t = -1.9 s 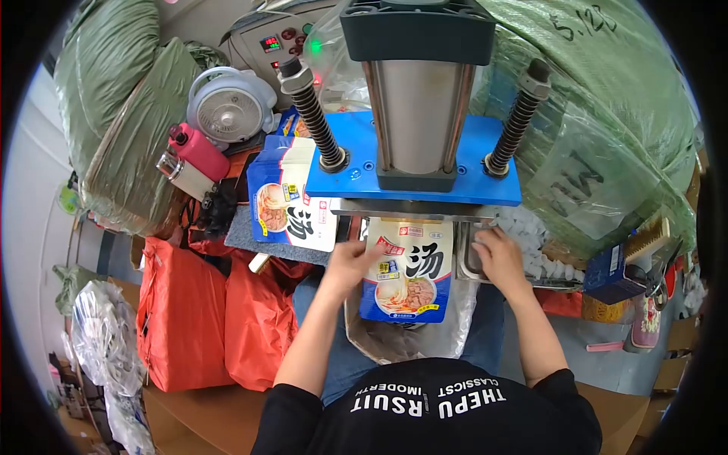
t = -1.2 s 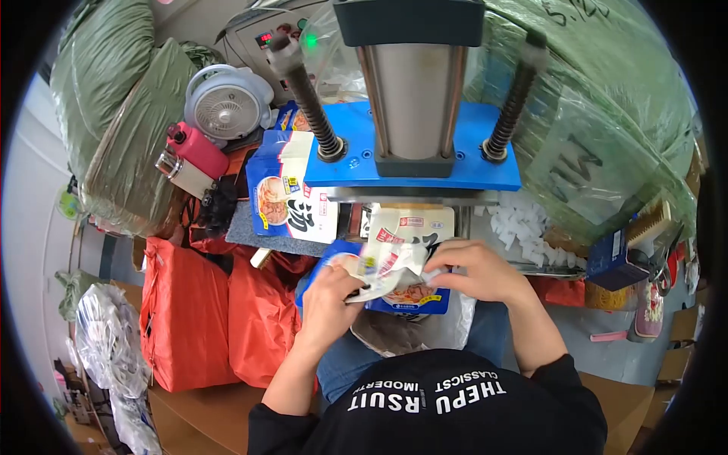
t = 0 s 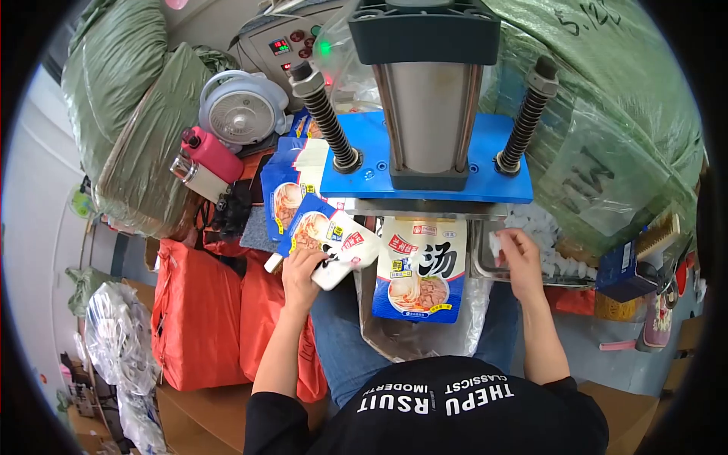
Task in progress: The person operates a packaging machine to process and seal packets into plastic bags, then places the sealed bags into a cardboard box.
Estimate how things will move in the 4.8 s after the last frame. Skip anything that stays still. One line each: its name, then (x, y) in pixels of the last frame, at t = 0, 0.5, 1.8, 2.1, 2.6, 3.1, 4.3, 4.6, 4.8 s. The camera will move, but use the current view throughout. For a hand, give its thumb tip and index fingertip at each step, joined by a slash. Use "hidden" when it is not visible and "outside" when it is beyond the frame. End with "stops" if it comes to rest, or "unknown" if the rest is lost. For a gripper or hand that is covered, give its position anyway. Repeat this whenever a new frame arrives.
blue and white soup pouch: (330, 241) (424, 329) (425, 254) hidden hidden hidden hidden hidden hidden
blue and white soup pouch: (291, 196) (291, 196) (382, 285) (431, 324) (422, 266) (422, 266) hidden hidden hidden
blue and white soup pouch: hidden hidden (308, 213) (308, 213) (308, 213) (327, 240) (424, 266) stops
blue and white soup pouch: hidden hidden hidden hidden hidden (300, 199) (323, 232) (326, 240) (378, 280)
white plastic spout: (495, 243) (442, 286) (424, 222) hidden hidden hidden hidden hidden hidden
white plastic spout: hidden hidden hidden hidden hidden (472, 266) hidden hidden (424, 222)
white plastic spout: hidden hidden hidden hidden hidden hidden hidden (507, 234) (469, 269)
left hand: (321, 269)/(322, 254) (404, 327)/(403, 319) (380, 300)/(378, 293) (415, 315)/(416, 316) (396, 250)/(391, 245) (326, 268)/(323, 258) (325, 260)/(323, 243) (333, 265)/(332, 256) (374, 293)/(373, 284)
right hand: (501, 243)/(499, 237) (438, 293)/(431, 280) (467, 282)/(465, 266) (447, 292)/(445, 275) (489, 231)/(489, 220) (477, 261)/(474, 255) (509, 250)/(506, 236) (506, 236)/(507, 222) (474, 277)/(472, 265)

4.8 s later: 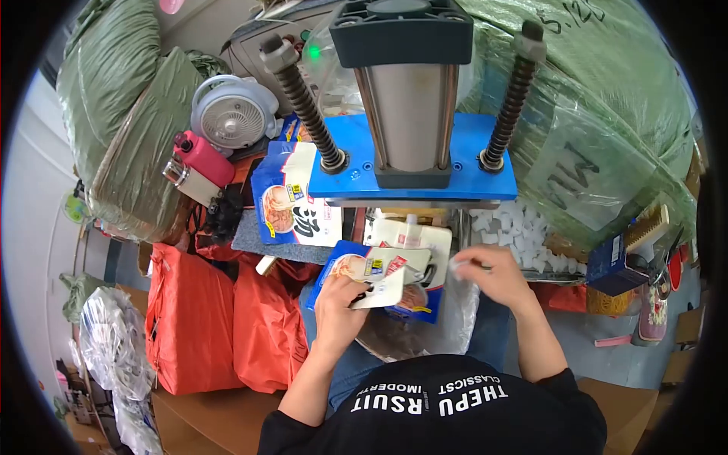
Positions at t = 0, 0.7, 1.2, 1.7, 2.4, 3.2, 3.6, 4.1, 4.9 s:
blue and white soup pouch: (366, 278) (412, 265) (406, 268) (406, 268) hidden hidden hidden hidden hidden
blue and white soup pouch: (298, 213) (298, 213) (316, 236) (388, 304) (407, 266) (407, 266) hidden hidden hidden
blue and white soup pouch: hidden hidden (297, 213) (297, 213) (297, 213) (393, 305) (410, 271) stops
blue and white soup pouch: hidden hidden hidden hidden hidden (296, 215) (296, 215) (315, 232) (317, 233)
white plastic spout: hidden hidden (482, 240) (420, 284) hidden hidden hidden hidden hidden
left hand: (363, 292)/(363, 283) (397, 243)/(400, 243) (313, 266)/(312, 254) (376, 316)/(376, 307) (370, 253)/(367, 246) (385, 317)/(382, 307) (396, 255)/(396, 251) (322, 269)/(318, 250) (321, 257)/(320, 253)
right hand: (462, 274)/(459, 262) (487, 244)/(487, 226) (485, 243)/(483, 232) (435, 288)/(430, 273) (484, 230)/(483, 214) (431, 293)/(421, 277) (477, 230)/(477, 214) (482, 230)/(482, 222) (482, 225)/(482, 217)

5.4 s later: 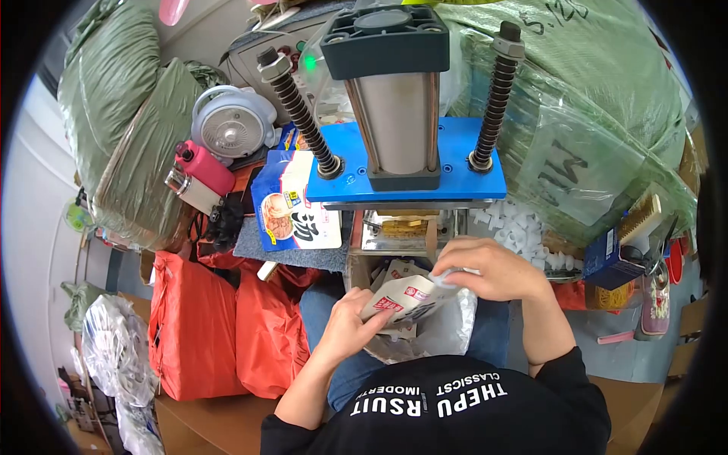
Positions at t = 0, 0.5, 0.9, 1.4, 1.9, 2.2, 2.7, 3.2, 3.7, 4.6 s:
blue and white soup pouch: (407, 300) (419, 313) (410, 269) (406, 268) (406, 268) hidden hidden hidden hidden hidden
blue and white soup pouch: (298, 218) (298, 218) (298, 218) (318, 240) (347, 259) (398, 305) (408, 270) (399, 269) (399, 269) hidden
blue and white soup pouch: hidden hidden hidden (287, 204) (287, 204) (287, 204) (287, 204) (316, 239) (394, 301) (406, 268)
blue and white soup pouch: hidden hidden hidden hidden hidden hidden hidden (282, 198) (282, 198) (300, 223)
white plastic spout: hidden hidden hidden (479, 243) (437, 274) (423, 275) hidden hidden hidden hidden
white plastic spout: hidden hidden hidden hidden hidden hidden hidden (472, 237) (421, 276) hidden
left hand: (389, 314)/(387, 302) (404, 310)/(403, 305) (397, 255)/(398, 248) (312, 274)/(313, 257) (333, 282)/(333, 272) (382, 319)/(382, 310) (392, 260)/(394, 256) (315, 272)/(314, 257) (381, 310)/(380, 305) (316, 257)/(308, 236)
right hand: (451, 277)/(445, 269) (443, 280)/(437, 266) (486, 250)/(485, 230) (485, 248)/(481, 238) (441, 268)/(438, 267) (424, 283)/(419, 274) (485, 247)/(484, 235) (480, 240)/(475, 235) (425, 282)/(421, 272) (476, 249)/(472, 240)

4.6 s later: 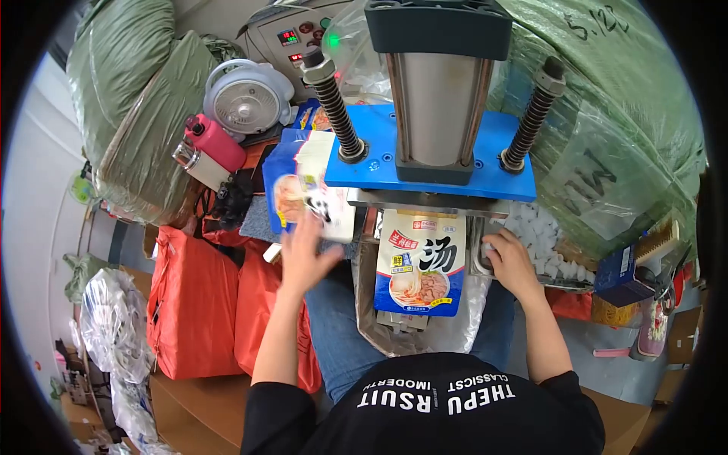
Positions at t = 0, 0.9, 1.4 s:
blue and white soup pouch: (312, 206) (420, 303) (420, 264)
left hand: (327, 243)/(320, 221) (409, 300)/(410, 298) (354, 219)/(346, 204)
right hand: (493, 249)/(489, 239) (458, 270)/(457, 246) (498, 256)/(496, 238)

